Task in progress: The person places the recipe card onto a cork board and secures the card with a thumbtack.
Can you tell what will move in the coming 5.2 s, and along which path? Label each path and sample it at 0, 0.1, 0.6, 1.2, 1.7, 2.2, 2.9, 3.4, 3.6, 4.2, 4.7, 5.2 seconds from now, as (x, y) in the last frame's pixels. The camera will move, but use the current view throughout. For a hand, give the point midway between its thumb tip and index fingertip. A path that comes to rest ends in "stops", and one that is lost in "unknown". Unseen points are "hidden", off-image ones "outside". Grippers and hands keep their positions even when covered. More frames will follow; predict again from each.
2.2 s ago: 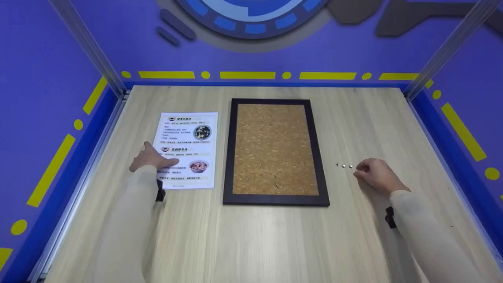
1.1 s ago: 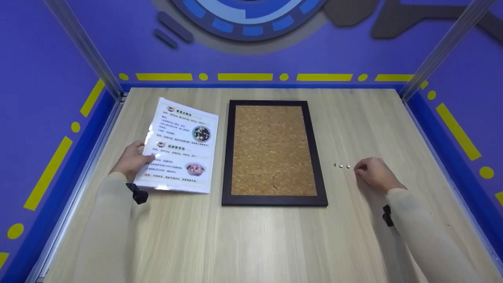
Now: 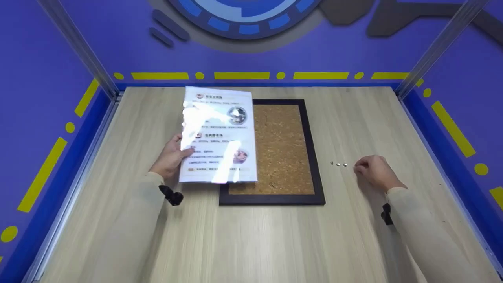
laminated recipe card: (219, 134) (226, 135) (259, 143) (270, 149) stops
silver thumbtack: (355, 166) (355, 166) (355, 167) (353, 167) (349, 166) (342, 165) (338, 165) (334, 165) (332, 165) (328, 167) (331, 167) (313, 171)
left hand: (196, 146) (203, 147) (236, 152) (248, 157) (248, 155) (246, 157) (249, 161) (249, 162) (249, 163) (249, 164) (251, 167) unknown
right hand: (357, 172) (358, 172) (357, 172) (355, 172) (351, 170) (346, 169) (341, 169) (337, 169) (336, 168) (332, 170) (334, 171) (316, 174)

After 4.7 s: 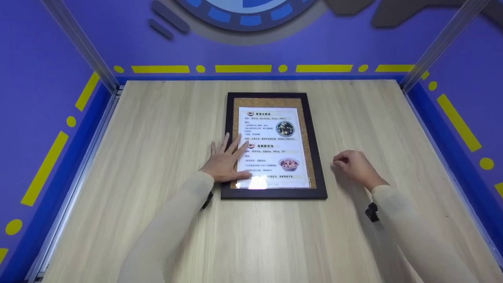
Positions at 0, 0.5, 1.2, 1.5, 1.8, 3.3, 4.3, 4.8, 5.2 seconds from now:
silver thumbtack: (333, 161) (315, 165) (306, 170) (302, 174) stops
right hand: (336, 165) (318, 168) (308, 174) (304, 178) stops

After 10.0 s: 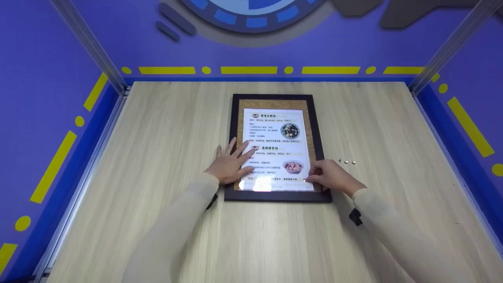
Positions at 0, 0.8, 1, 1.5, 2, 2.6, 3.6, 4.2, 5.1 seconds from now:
silver thumbtack: (340, 161) (337, 161) (337, 161) (336, 161) (335, 159) (328, 143) (305, 117) (300, 112) (296, 113)
right hand: (311, 182) (339, 163) (341, 164) (339, 165) (339, 163) (332, 144) (309, 121) (304, 115) (300, 117)

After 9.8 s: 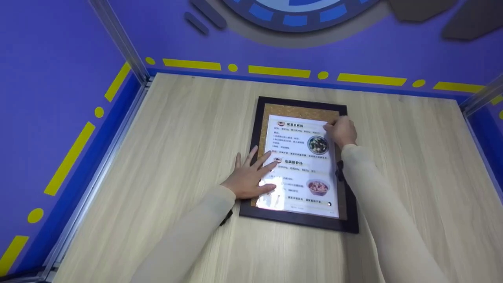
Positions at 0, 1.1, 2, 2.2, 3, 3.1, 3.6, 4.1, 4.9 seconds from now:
right hand: (329, 131) (330, 131) (335, 128) (334, 129) (366, 156) (369, 160) (383, 188) (391, 197) (387, 195)

